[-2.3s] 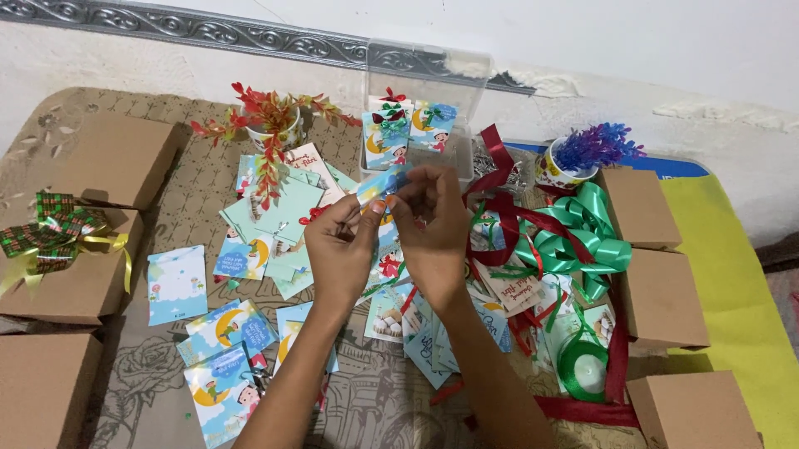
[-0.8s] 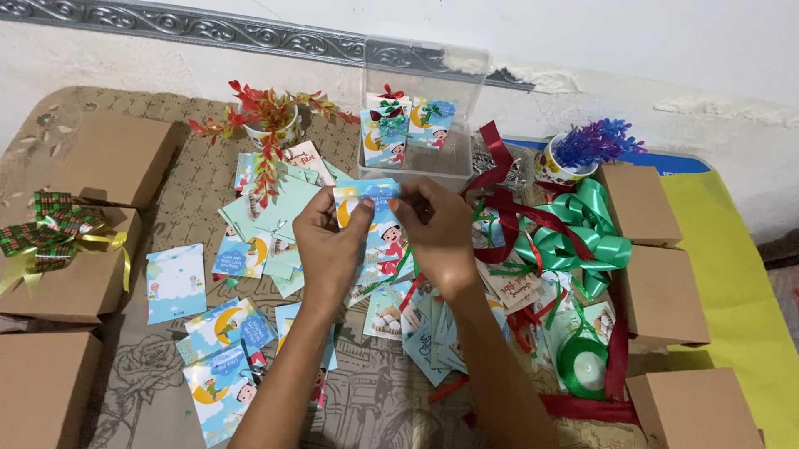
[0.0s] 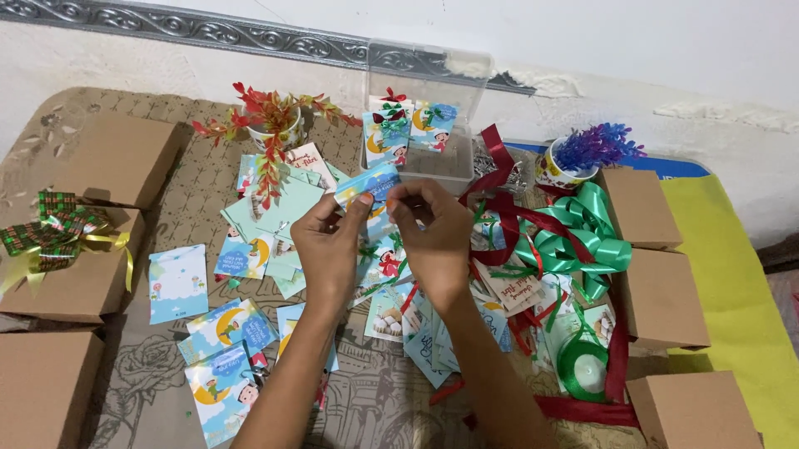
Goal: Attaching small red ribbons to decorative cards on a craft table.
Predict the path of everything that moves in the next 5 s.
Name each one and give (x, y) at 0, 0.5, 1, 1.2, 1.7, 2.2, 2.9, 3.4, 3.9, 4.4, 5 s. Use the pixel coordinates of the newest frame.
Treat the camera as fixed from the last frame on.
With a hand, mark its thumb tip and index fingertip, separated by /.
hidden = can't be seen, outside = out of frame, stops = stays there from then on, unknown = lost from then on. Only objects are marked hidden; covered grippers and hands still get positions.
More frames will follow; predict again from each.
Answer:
blue card with moon and child: (372, 200) (379, 197) (384, 187) (385, 185) (393, 184) (393, 181) (401, 253) (405, 257) stops
blue moon card with white back: (178, 283) (178, 283) (178, 283) (178, 283) (178, 283) (178, 283) (178, 283) (178, 283) (178, 283) (178, 283) (160, 303)
blue card with moon and child: (303, 339) (303, 339) (303, 339) (303, 339) (303, 339) (303, 339) (303, 339) (303, 339) (295, 370) (303, 348) (319, 328)
left hand: (362, 201)/(363, 199) (374, 206)/(368, 203) (377, 208)/(371, 202) (378, 209)/(372, 201) (375, 202)/(376, 196) (379, 208)/(380, 201) (392, 251)/(386, 234) (299, 196)/(307, 179) (283, 188)/(289, 175) (275, 189)/(281, 177) (193, 259)/(191, 247)
right hand: (393, 195)/(391, 198) (402, 191)/(395, 196) (405, 196)/(400, 205) (401, 195)/(397, 203) (397, 195)/(396, 206) (404, 196)/(399, 210) (404, 188)/(406, 199) (367, 244)/(359, 252) (307, 334)/(305, 312) (326, 313)/(311, 302) (376, 242)/(379, 229)

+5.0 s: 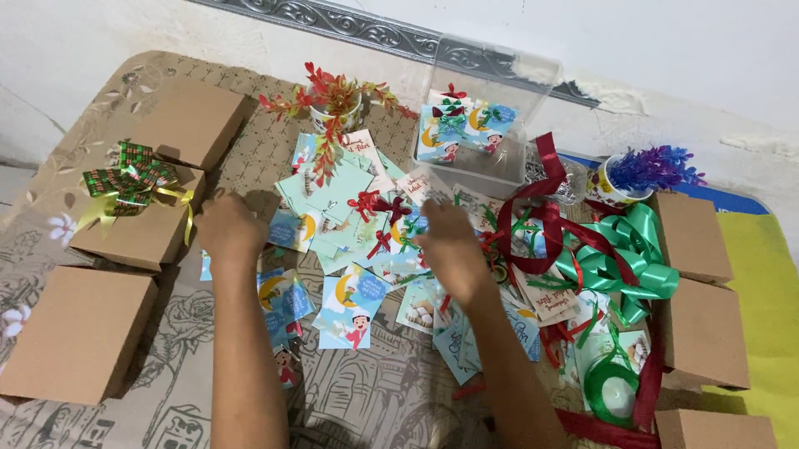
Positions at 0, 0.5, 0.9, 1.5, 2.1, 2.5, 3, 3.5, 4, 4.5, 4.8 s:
blue card with moon and child: (449, 256) (447, 257) (461, 255) (469, 252) (481, 249) hidden hidden hidden hidden hidden hidden
blue moon card with white back: (210, 262) (267, 244) (282, 199) (398, 220) (405, 187) (405, 200) (414, 205) (435, 198) (440, 189) (448, 191) (453, 186)
left hand: (243, 226)/(242, 215) (239, 230)/(241, 225) (250, 183)/(245, 176) (372, 209)/(385, 180) (401, 186)/(407, 179) (386, 193)/(389, 178) (390, 194)/(397, 187) (421, 191)/(423, 186) (430, 188)/(428, 185) (432, 192)/(435, 187) (435, 197)/(439, 189)
right hand: (418, 234)/(423, 222) (455, 233)/(460, 219) (457, 210)/(469, 202) (403, 205)/(404, 216) (405, 212)/(398, 206) (438, 209)/(416, 185) (438, 193)/(428, 196) (442, 188)/(445, 193) (446, 193)/(441, 202) (451, 195)/(446, 199) (456, 191)/(450, 195)

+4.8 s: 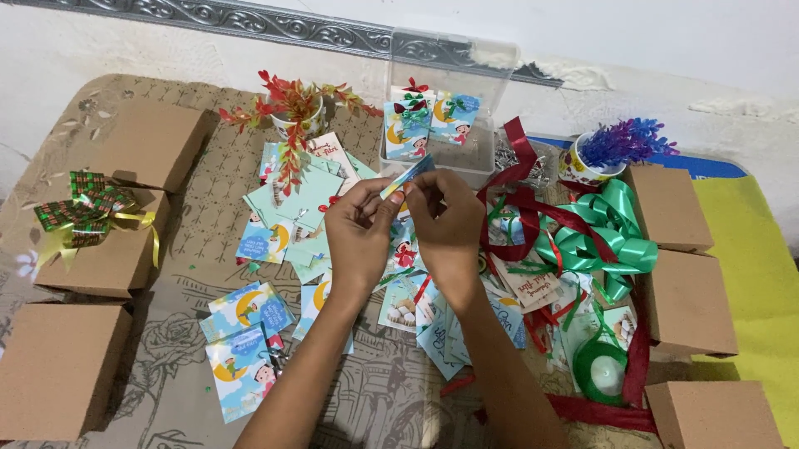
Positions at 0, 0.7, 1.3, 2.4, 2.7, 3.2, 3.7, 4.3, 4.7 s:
blue moon card with white back: (407, 181) (403, 182) (401, 189) (408, 216) (404, 218) (383, 205) (390, 194) (398, 186) (386, 197)
left hand: (397, 194)/(401, 185) (395, 194)/(398, 179) (396, 194)/(400, 182) (388, 196)/(413, 189) (397, 194)/(403, 192) (384, 189)/(391, 186) (382, 197)/(381, 173) (390, 197)/(391, 174) (380, 186)/(374, 175)
right hand: (417, 185)/(413, 190) (417, 183)/(411, 178) (419, 176)/(414, 170) (438, 172)/(444, 166) (432, 174)/(428, 167) (400, 187)/(394, 188) (394, 188)/(398, 181) (403, 186)/(400, 183) (405, 189)/(402, 189)

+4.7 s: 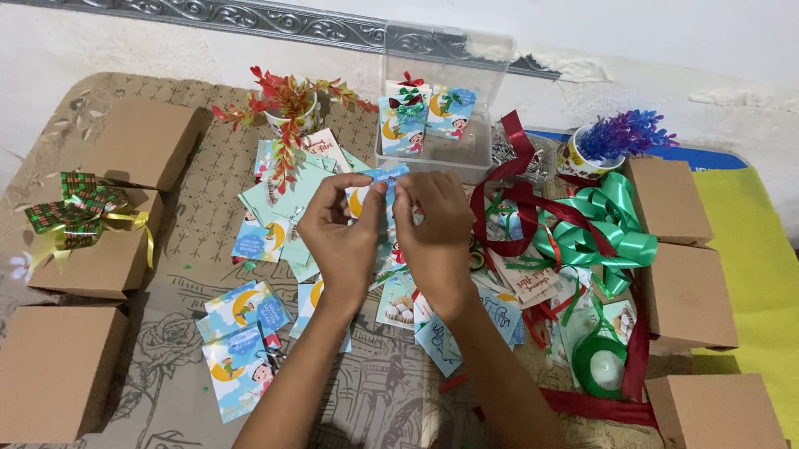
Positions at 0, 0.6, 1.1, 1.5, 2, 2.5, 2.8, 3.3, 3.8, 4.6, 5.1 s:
blue moon card with white back: (381, 195) (385, 183) (389, 180) (393, 180) (396, 179) (392, 195) (395, 189) (393, 196) (393, 197) (396, 208) (394, 200)
left hand: (375, 184)/(369, 173) (375, 189)/(361, 162) (383, 193)/(371, 162) (387, 194)/(373, 159) (388, 193)/(376, 161) (383, 192)/(376, 163) (393, 194)/(388, 163) (391, 192)/(386, 162) (390, 192)/(386, 163) (387, 193)/(378, 166) (381, 192)/(373, 167)
right hand: (400, 187)/(398, 186) (401, 190)/(399, 190) (403, 188)/(400, 196) (403, 185)/(399, 186) (415, 180)/(404, 177) (408, 188)/(409, 184) (415, 183)/(419, 176) (410, 189)/(414, 174) (414, 186)/(415, 174) (414, 191)/(417, 177) (416, 204)/(411, 191)

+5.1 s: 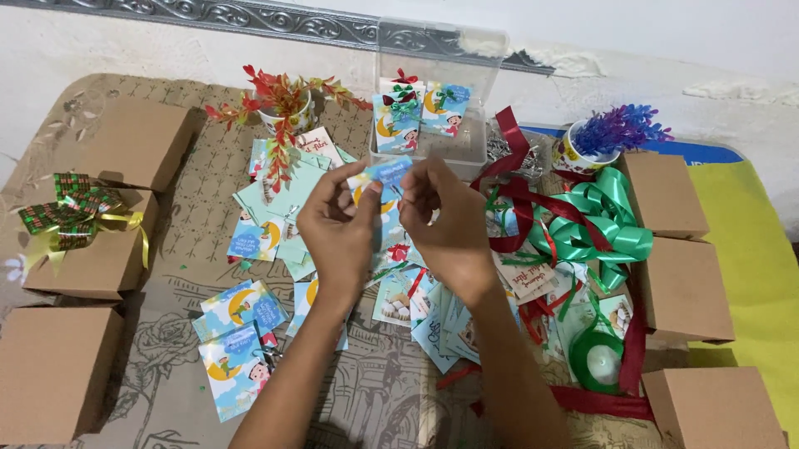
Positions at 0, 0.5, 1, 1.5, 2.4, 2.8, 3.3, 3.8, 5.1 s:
blue moon card with white back: (387, 197) (392, 204) (405, 219) (398, 267) (396, 277) stops
left hand: (374, 190)/(367, 164) (371, 186)/(363, 161) (376, 197)/(368, 174) (345, 249)/(339, 228) (362, 208)/(359, 182) (365, 201)/(354, 170) (366, 191)/(351, 167) (370, 192)/(357, 175) (369, 184)/(352, 161)
right hand: (410, 202)/(404, 188) (420, 171)/(424, 175) (426, 192)/(425, 197) (405, 238)/(404, 253) (382, 194)/(377, 190) (375, 190)/(370, 188) (379, 188)/(366, 183) (376, 189)/(368, 184) (387, 198)/(381, 187)

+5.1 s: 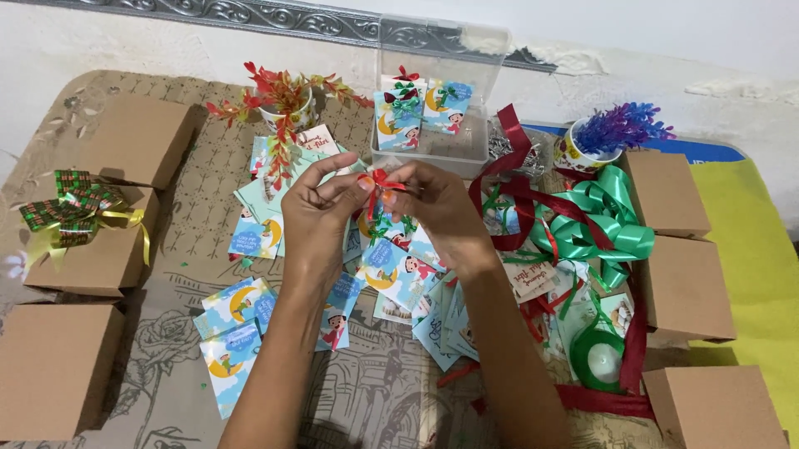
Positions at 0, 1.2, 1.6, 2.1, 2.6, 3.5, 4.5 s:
small red ribbon bow: (378, 186) (404, 209) (409, 210) (407, 207) (407, 204) (414, 214) (409, 210)
left hand: (371, 181)/(354, 158) (394, 214)/(390, 177) (402, 216)/(396, 170) (400, 211)/(390, 164) (401, 210)/(388, 163) (405, 221)/(401, 175) (399, 217)/(396, 169)
right hand: (389, 195)/(383, 184) (407, 186)/(401, 183) (411, 192)/(408, 185) (409, 184)/(405, 179) (412, 190)/(406, 193) (411, 190)/(408, 181) (413, 197)/(399, 186)

